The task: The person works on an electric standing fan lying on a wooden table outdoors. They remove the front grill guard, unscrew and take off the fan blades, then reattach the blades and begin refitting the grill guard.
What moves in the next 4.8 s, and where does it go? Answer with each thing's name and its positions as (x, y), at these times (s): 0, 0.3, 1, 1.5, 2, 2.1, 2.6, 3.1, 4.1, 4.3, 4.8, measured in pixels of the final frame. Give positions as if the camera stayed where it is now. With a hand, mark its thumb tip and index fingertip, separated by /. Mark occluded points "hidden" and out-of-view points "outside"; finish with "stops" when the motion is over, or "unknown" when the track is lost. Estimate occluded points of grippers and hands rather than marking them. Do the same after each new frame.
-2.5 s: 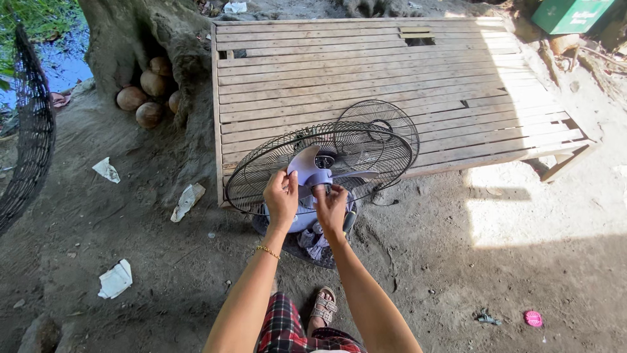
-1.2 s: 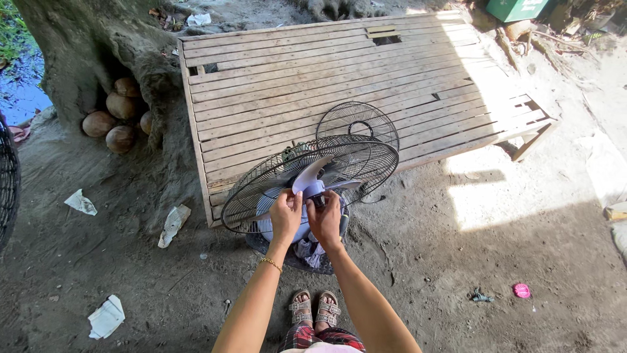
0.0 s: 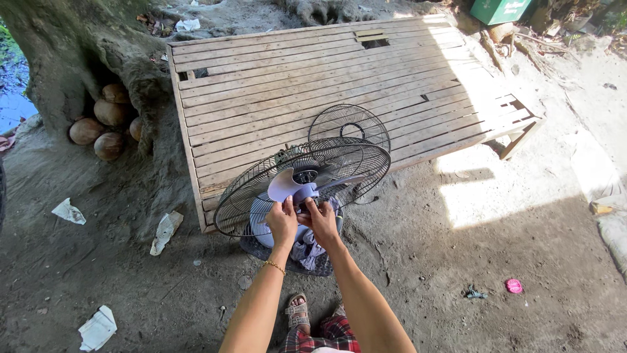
black fan blade cap: (309, 206) (306, 203) (307, 196) (302, 196) (301, 199) (299, 199) (297, 201) (302, 201) stops
lavender fan blades: (305, 192) (301, 191) (298, 187) (295, 186) (295, 188) (294, 189) (291, 192) (292, 192) stops
left hand: (291, 192)/(288, 197) (288, 193)/(286, 198) (286, 189)/(285, 192) (284, 188)/(279, 191) (283, 189)/(278, 192) (282, 191)/(281, 195) (279, 193)/(273, 195) (281, 195)/(277, 194) stops
right hand: (308, 193)/(306, 203) (316, 186)/(293, 200) (295, 192)/(309, 182) (312, 182)/(307, 187) (307, 183)/(288, 197) (303, 185)/(301, 188) (305, 186)/(294, 195) (288, 203)/(306, 188) (292, 210)/(309, 190) (293, 206)/(310, 190) (314, 185)/(295, 204)

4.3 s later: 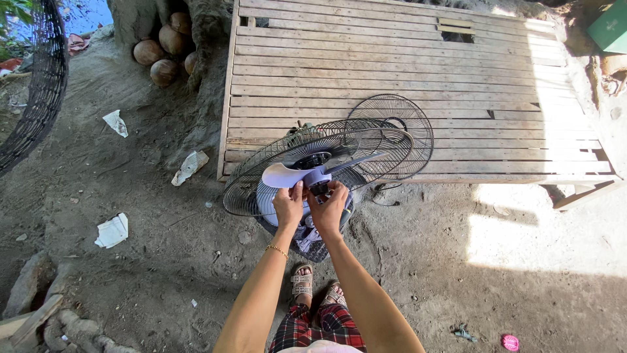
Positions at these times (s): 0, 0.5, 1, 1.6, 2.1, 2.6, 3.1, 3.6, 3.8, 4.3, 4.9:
right hand: (308, 190)/(330, 180) (336, 176)/(312, 188) (309, 189)/(328, 177) (330, 180)/(321, 187) (306, 187)/(327, 177) (334, 175)/(310, 184) (305, 187)/(332, 177) (334, 174)/(312, 186) (336, 181)/(305, 193) (308, 190)/(330, 177) (338, 176)/(312, 188)

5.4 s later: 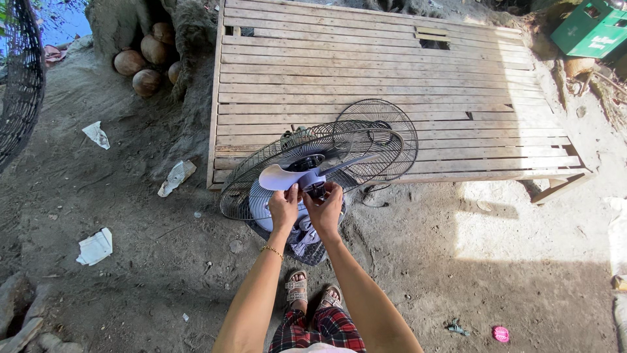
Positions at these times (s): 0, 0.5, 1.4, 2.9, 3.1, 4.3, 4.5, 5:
black fan blade cap: (317, 192) (335, 202) (431, 160) (416, 149) (408, 145) stops
round black front grill guard: (376, 139) (376, 139) (376, 139) (365, 128) (365, 127) (363, 118) stops
left hand: (298, 178)/(297, 180) (298, 178)/(297, 179) (385, 178)/(380, 179) (388, 175)/(378, 159) (389, 176)/(381, 157) (323, 217)/(325, 205) (296, 195)/(297, 186) (295, 175)/(295, 166)
right hand: (303, 191)/(328, 179) (322, 194)/(336, 192) (406, 165)/(423, 162) (402, 165)/(410, 153) (404, 166)/(414, 153) (335, 192)/(336, 192) (318, 189)/(317, 191) (289, 189)/(308, 167)

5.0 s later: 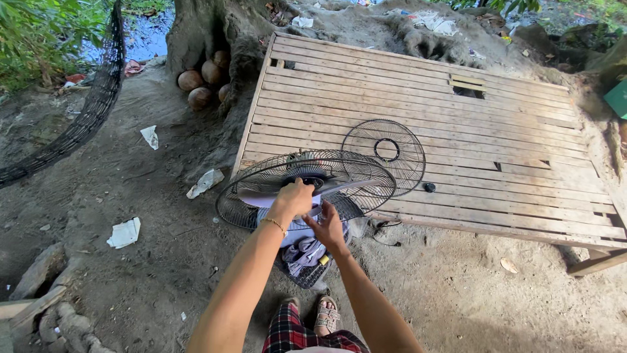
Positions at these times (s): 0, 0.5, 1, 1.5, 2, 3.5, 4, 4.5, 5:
left hand: (307, 200)/(309, 191) (323, 196)/(323, 193) (313, 197)/(321, 189) (315, 200)/(326, 193) (325, 202)/(338, 186) (314, 226)/(310, 195) (321, 188)/(298, 204) (330, 187)/(311, 207) (329, 189)/(312, 207)
right hand: (298, 212)/(321, 194) (310, 194)/(317, 192) (307, 192)/(320, 193) (307, 198)/(322, 189) (308, 221)/(321, 196) (310, 216)/(322, 191) (338, 195)/(325, 202) (336, 185)/(309, 185) (329, 187)/(312, 191)

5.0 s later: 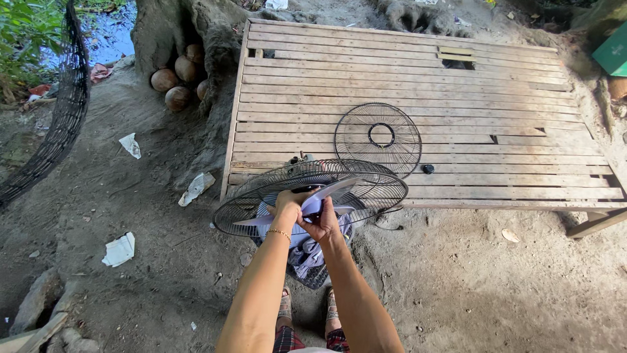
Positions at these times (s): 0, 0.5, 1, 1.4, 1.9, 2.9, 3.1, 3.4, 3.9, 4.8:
lavender fan blades: (312, 205) (306, 207) (306, 210) (296, 214) (300, 208) (299, 209) (300, 207) (310, 201) (311, 199) (317, 201)
standing fan with rear wire guard: (311, 194) (308, 198) (306, 201) (300, 203) (301, 198) (299, 199) (301, 196) (309, 190) stops
left hand: (326, 184)/(309, 205) (320, 184)/(307, 199) (307, 194)/(299, 211) (290, 197)/(294, 205) (301, 228)/(296, 198) (305, 229)/(293, 201) (301, 238)/(291, 198) (300, 220)/(294, 203) (306, 217)/(303, 212) (326, 186)/(353, 183)
right hand: (325, 182)/(308, 188) (320, 188)/(302, 190) (322, 227)/(335, 219) (299, 232)/(305, 203) (301, 225)/(314, 196) (302, 222)/(310, 196) (311, 226)/(317, 196) (329, 213)/(335, 200) (315, 206)/(332, 207) (309, 201)/(329, 199)

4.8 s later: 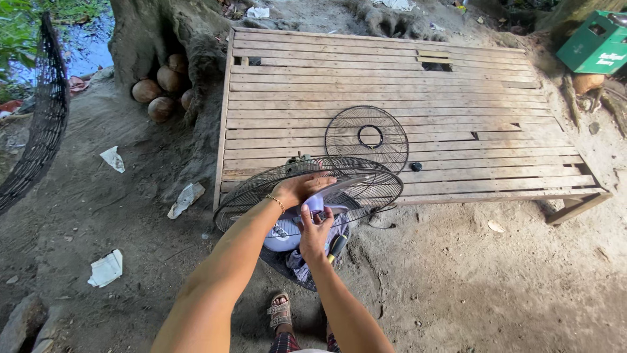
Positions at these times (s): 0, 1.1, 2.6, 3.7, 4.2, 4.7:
left hand: (321, 188)/(348, 182) (315, 197)/(339, 186) (323, 194)/(339, 178) (327, 195)/(350, 184) (311, 201)/(334, 188) (307, 198)/(326, 186)
right hand: (306, 203)/(324, 200) (299, 204)/(318, 194) (293, 213)/(321, 194) (304, 205)/(329, 188) (299, 204)/(318, 193) (296, 207)/(310, 200)

